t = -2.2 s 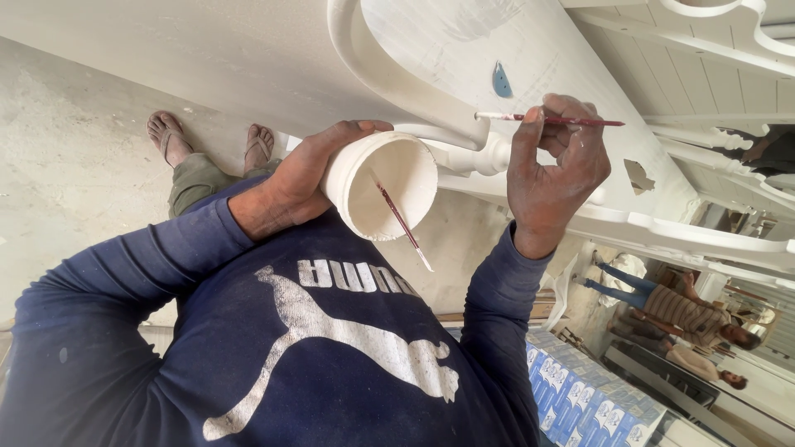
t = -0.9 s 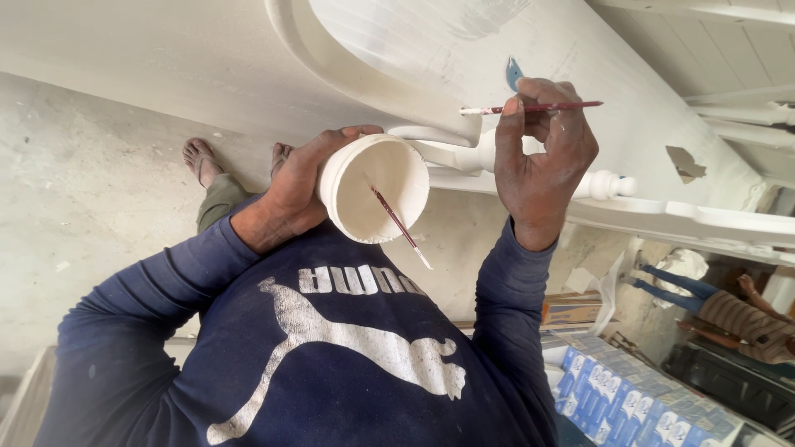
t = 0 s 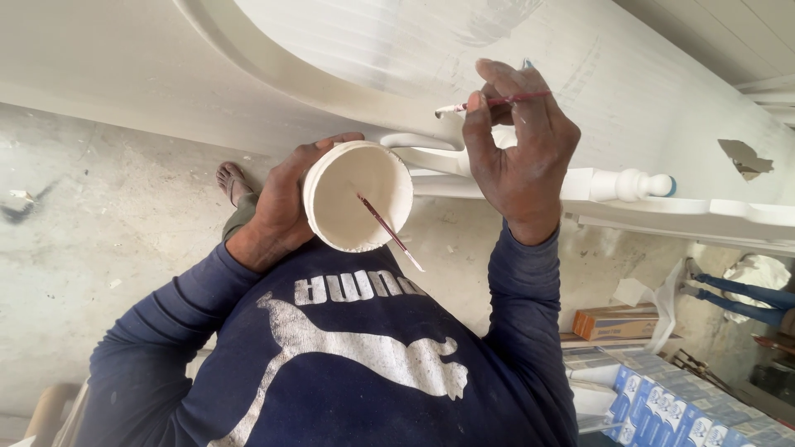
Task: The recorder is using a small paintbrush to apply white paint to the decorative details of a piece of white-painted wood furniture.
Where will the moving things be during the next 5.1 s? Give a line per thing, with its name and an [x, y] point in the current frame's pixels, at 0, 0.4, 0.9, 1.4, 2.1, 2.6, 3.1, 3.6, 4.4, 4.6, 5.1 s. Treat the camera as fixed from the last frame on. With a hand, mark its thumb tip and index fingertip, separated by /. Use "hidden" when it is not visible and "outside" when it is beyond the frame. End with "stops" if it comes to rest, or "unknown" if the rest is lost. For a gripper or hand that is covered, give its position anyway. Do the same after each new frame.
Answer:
white plastic paint cup: [358, 196] [361, 198] [364, 203] [363, 205] [336, 212] [165, 253] outside outside outside outside outside
long maroon paintbrush: [494, 102] [499, 100] [510, 77] [503, 70] [589, 129] [329, 242] outside outside hidden hidden hidden
thin maroon paintbrush with white end: [389, 231] [394, 229] [400, 228] [402, 227] [379, 234] [222, 273] [18, 254] outside outside outside outside
left hand: [319, 147]/[361, 141] [320, 152]/[361, 142] [317, 159]/[356, 147] [301, 163]/[352, 149] [288, 177]/[339, 154] [65, 232]/[173, 192] outside outside outside outside outside
right hand: [475, 90]/[484, 63] [479, 89]/[488, 64] [487, 74]/[495, 47] [483, 65]/[488, 46] [585, 128]/[582, 115] [356, 261]/[350, 238] outside outside unknown

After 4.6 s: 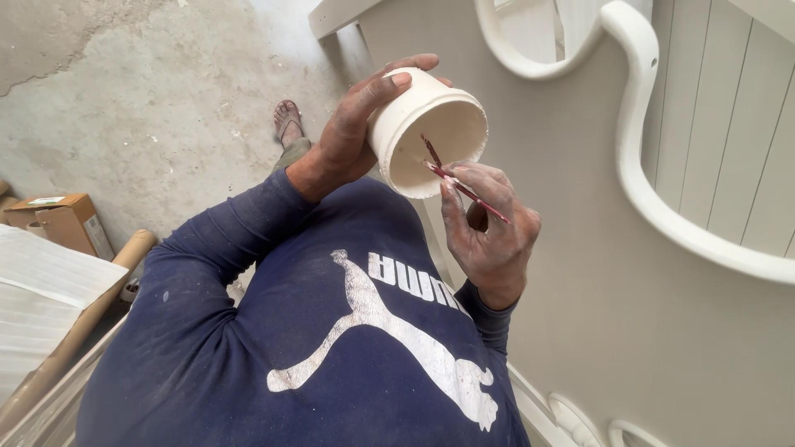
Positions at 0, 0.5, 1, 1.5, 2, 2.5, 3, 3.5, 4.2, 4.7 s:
white plastic paint cup: [429, 134] [465, 110] [462, 85] [445, 89] [461, 104] [482, 125] [475, 126] [470, 127] [478, 110] [480, 105]
long maroon paintbrush: [462, 187] [550, 165] [557, 135] [534, 143] [521, 155] [535, 191] [537, 192] [639, 229] [650, 192] [654, 182]
thin maroon paintbrush with white end: [435, 156] [486, 159] [460, 154] [421, 141] [438, 150] [462, 168] [456, 167] [451, 166] [462, 150] [465, 146]
left hand: [397, 79]/[433, 62] [445, 47]/[472, 42] [492, 15]/[512, 54] [498, 30]/[494, 84] [501, 42]/[507, 90] [518, 66]/[520, 108] [517, 67]/[515, 113] [510, 68]/[502, 112] [515, 48]/[510, 92] [517, 42]/[515, 85]
right hand: [442, 181]/[463, 169] [535, 158]/[564, 152] [538, 141]/[570, 128] [532, 147]/[555, 143] [543, 172]/[525, 157] [560, 201]/[537, 194] [563, 198]/[542, 194] [672, 244]/[637, 237] [673, 185]/[631, 195] [665, 164]/[642, 179]

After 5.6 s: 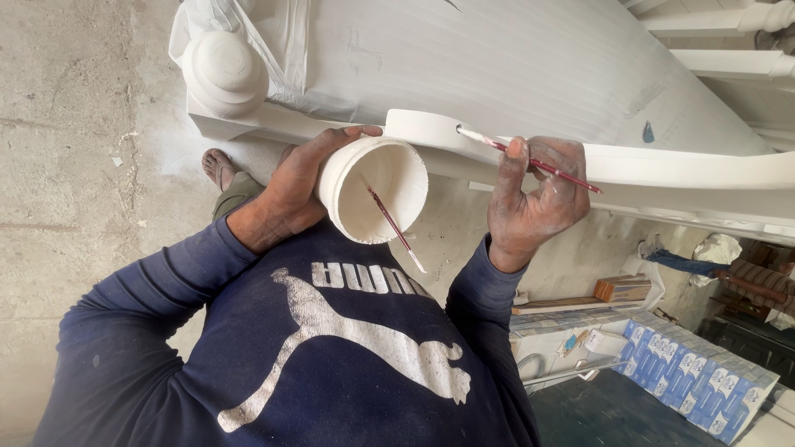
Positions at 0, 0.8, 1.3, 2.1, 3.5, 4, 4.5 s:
white plastic paint cup: [374, 190] [373, 187] [374, 188] [358, 192] [369, 192] [376, 191] [375, 187]
long maroon paintbrush: [529, 160] [535, 150] [533, 152] [514, 154] [517, 136] [514, 121] [529, 110]
right hand: [517, 137]/[524, 148] [524, 135]/[527, 135] [521, 133]/[520, 142] [500, 136]/[511, 147] [508, 111]/[513, 127] [498, 101]/[512, 120] [511, 90]/[520, 102]

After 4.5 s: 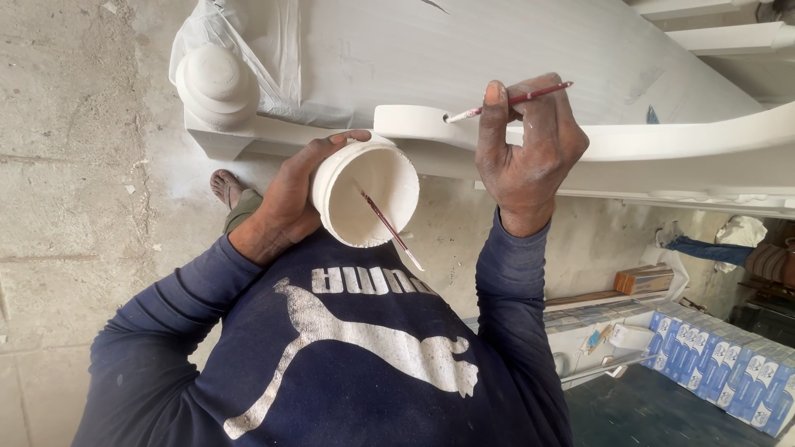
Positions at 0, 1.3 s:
long maroon paintbrush: [509, 102] [557, 121]
right hand: [489, 83]/[500, 95] [545, 106]/[542, 109]

